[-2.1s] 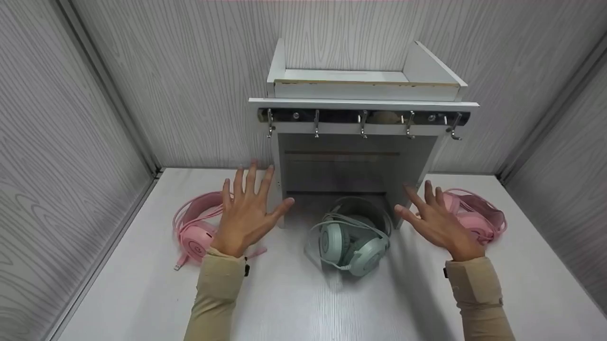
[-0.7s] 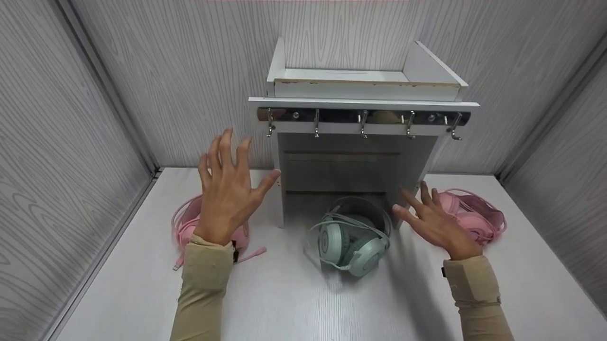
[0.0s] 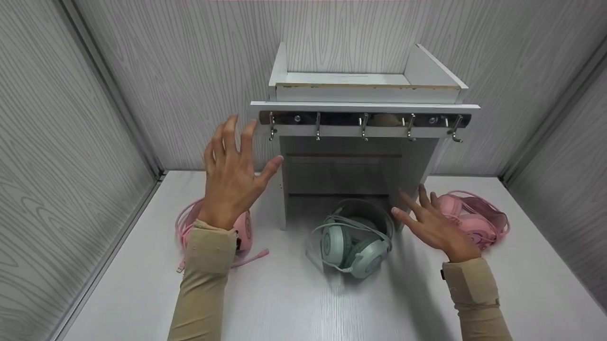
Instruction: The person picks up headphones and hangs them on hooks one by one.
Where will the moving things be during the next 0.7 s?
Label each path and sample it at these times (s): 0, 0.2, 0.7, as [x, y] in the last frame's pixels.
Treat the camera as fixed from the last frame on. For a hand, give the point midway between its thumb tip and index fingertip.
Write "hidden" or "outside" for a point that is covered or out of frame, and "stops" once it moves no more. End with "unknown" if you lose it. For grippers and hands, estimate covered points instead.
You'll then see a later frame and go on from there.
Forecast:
left hand: [265, 137] [269, 125] [279, 103]

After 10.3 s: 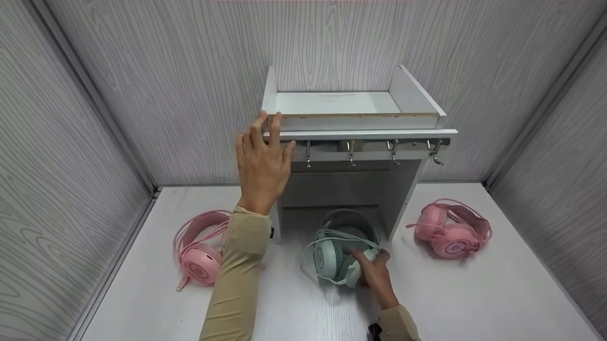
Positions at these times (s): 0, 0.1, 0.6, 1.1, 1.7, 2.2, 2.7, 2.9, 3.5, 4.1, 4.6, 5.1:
mint green headphones: [346, 250] [346, 250] [344, 250] [345, 250] [350, 246] [352, 247] [352, 245] [353, 244] [357, 244] [362, 240] [365, 239] [368, 238]
right hand: [366, 245] [366, 244] [365, 244] [365, 244] [371, 243] [375, 244] [377, 242] [378, 242] [380, 241] [387, 240] [391, 240] [393, 240]

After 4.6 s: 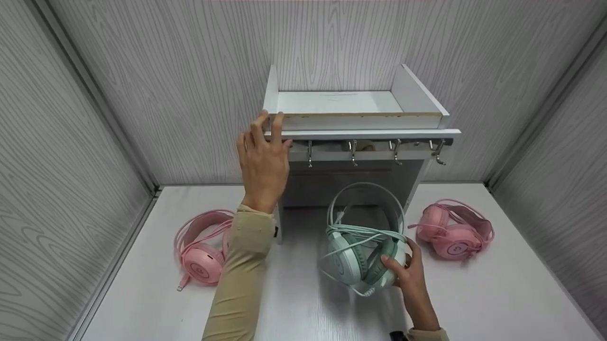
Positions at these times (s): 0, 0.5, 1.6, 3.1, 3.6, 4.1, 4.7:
mint green headphones: [366, 240] [369, 238] [376, 238] [385, 235] [389, 236] [394, 234] [398, 233]
right hand: [392, 240] [395, 240] [401, 241] [410, 242] [413, 243] [417, 245] [422, 244]

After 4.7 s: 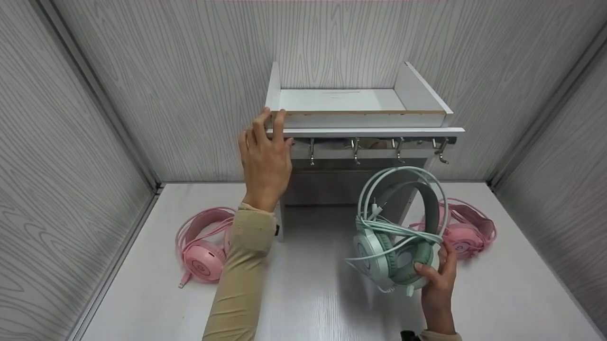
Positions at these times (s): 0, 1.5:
mint green headphones: [400, 232] [417, 230]
right hand: [424, 243] [439, 243]

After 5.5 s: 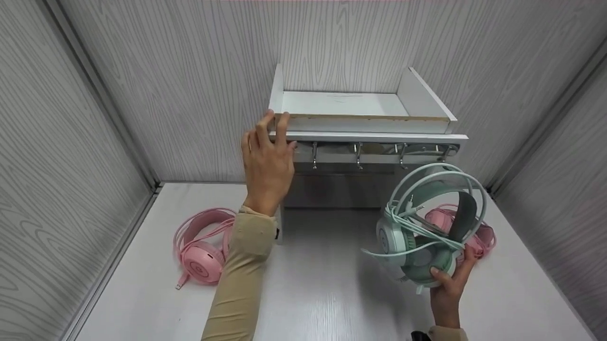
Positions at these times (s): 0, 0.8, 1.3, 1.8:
mint green headphones: [432, 225] [431, 219] [432, 213] [430, 210]
right hand: [443, 245] [439, 240] [444, 229] [442, 225]

